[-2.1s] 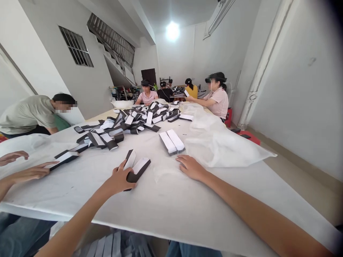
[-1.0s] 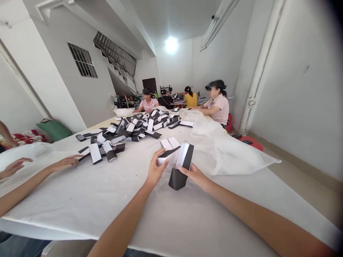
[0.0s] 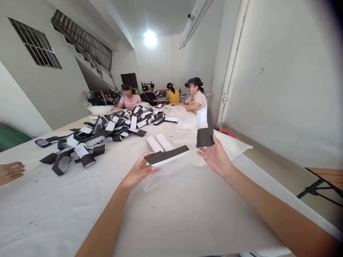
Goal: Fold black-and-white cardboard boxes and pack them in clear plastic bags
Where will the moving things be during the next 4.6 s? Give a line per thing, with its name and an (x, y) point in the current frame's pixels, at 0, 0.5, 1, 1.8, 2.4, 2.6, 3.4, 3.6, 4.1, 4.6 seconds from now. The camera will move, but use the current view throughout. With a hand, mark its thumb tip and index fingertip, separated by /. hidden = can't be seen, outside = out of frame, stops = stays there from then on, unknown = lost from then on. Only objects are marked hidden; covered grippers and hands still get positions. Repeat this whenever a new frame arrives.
black-and-white cardboard box piece: (167, 156) (171, 165) (170, 169) (174, 171) (173, 168) (172, 168) (184, 141) (187, 136) (176, 180) (162, 151)
black-and-white cardboard box piece: (204, 128) (183, 141) (174, 149) (173, 153) (174, 160) (174, 160) (188, 136) (193, 131) (181, 169) (164, 143)
clear plastic bag with packed boxes: (162, 153) (162, 153) (162, 153) (162, 153) (162, 153) (162, 153) (162, 153) (162, 161) (154, 153) (149, 155)
left hand: (155, 167)/(155, 153) (160, 168)/(157, 151) (163, 171)/(163, 156) (167, 173)/(167, 159) (162, 167)/(162, 155) (160, 166)/(160, 154) (162, 178)/(162, 167) (159, 175)/(160, 175) (154, 164)/(153, 167) (158, 169)/(156, 173)
right hand: (211, 134)/(200, 134) (189, 157)/(188, 141) (184, 167)/(182, 148) (185, 166)/(182, 148) (186, 168)/(179, 157) (187, 170)/(179, 159) (193, 151)/(192, 138) (200, 147)/(197, 134) (194, 189)/(186, 169) (156, 168)/(157, 164)

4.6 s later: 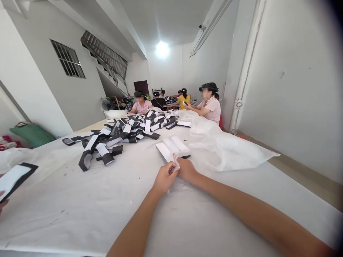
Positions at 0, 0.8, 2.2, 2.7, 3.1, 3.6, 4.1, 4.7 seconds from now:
black-and-white cardboard box piece: (105, 153) (105, 153) (122, 158) (201, 201) (249, 133) (228, 137) (205, 160) (209, 155)
black-and-white cardboard box piece: (116, 151) (116, 151) (112, 162) (182, 174) (198, 172) (201, 177) (198, 179) (200, 176)
left hand: (177, 169)/(176, 173) (169, 162)/(172, 162) (124, 163)/(119, 156) (185, 199)/(195, 185) (189, 195)/(213, 187) (195, 191)/(193, 167) (192, 185)/(188, 163) (187, 181)/(185, 166)
right hand: (173, 169)/(174, 165) (176, 169)/(172, 167) (180, 172)/(174, 170) (195, 188)/(184, 188) (256, 138)/(234, 139) (229, 154)/(230, 138) (221, 176)/(212, 159) (218, 173)/(213, 154)

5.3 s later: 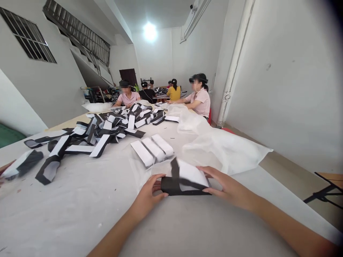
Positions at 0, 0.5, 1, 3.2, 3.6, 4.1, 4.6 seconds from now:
black-and-white cardboard box piece: (189, 175) (187, 181) (188, 184) (172, 150) stops
black-and-white cardboard box piece: (180, 188) (183, 194) (185, 195) hidden hidden hidden hidden
left hand: (167, 194)/(166, 177) (168, 197)/(168, 177) (169, 196)/(169, 178) (155, 193)/(160, 188) (146, 174)/(149, 174) (150, 179)/(150, 166) (151, 177)/(147, 169)
right hand: (205, 188)/(196, 168) (207, 193)/(194, 173) (209, 198)/(194, 180) (148, 183)/(143, 175) (152, 181)/(145, 177) (160, 173)/(151, 168) (166, 175)/(156, 160)

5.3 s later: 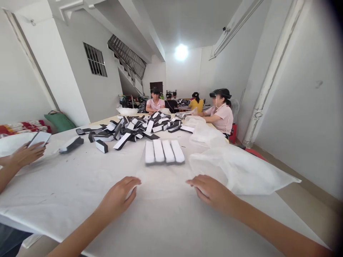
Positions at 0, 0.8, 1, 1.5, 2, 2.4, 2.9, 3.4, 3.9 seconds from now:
left hand: (136, 186)/(143, 182) (150, 184)/(151, 171) (147, 185)/(146, 170) (161, 186)/(161, 173) (129, 183)/(138, 176) (132, 183)/(138, 168) (142, 186)/(145, 187) (138, 183)/(138, 185) (139, 193)/(151, 189)
right hand: (197, 186)/(185, 182) (172, 185)/(171, 171) (172, 188)/(170, 174) (169, 185)/(170, 172) (198, 179)/(188, 174) (199, 181)/(191, 170) (191, 183)/(191, 183) (196, 184)/(189, 174) (193, 191)/(179, 187)

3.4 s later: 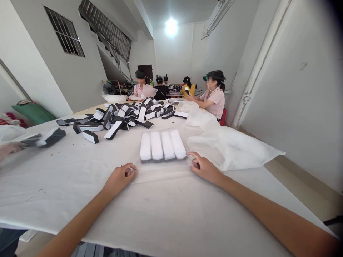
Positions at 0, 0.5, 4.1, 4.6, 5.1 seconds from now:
large white plastic bag: (235, 149) (235, 149) (238, 148) (204, 163) (202, 157)
left hand: (136, 171)/(135, 173) (138, 180)/(150, 175) unknown
right hand: (193, 166)/(186, 157) (191, 173)/(178, 170) (215, 142)/(216, 137) (198, 155)/(187, 153) (196, 160)/(188, 150)

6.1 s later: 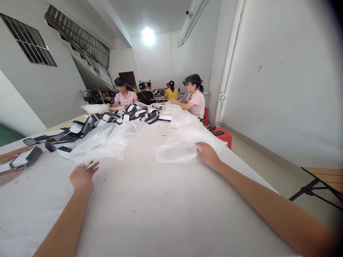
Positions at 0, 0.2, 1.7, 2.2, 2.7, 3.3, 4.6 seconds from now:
large white plastic bag: (189, 148) (200, 139) stops
empty clear plastic bag: hidden (110, 137) (163, 154) (156, 153) (145, 152) (146, 158) (138, 165)
right hand: (197, 149)/(192, 146) (198, 142)/(193, 133) unknown

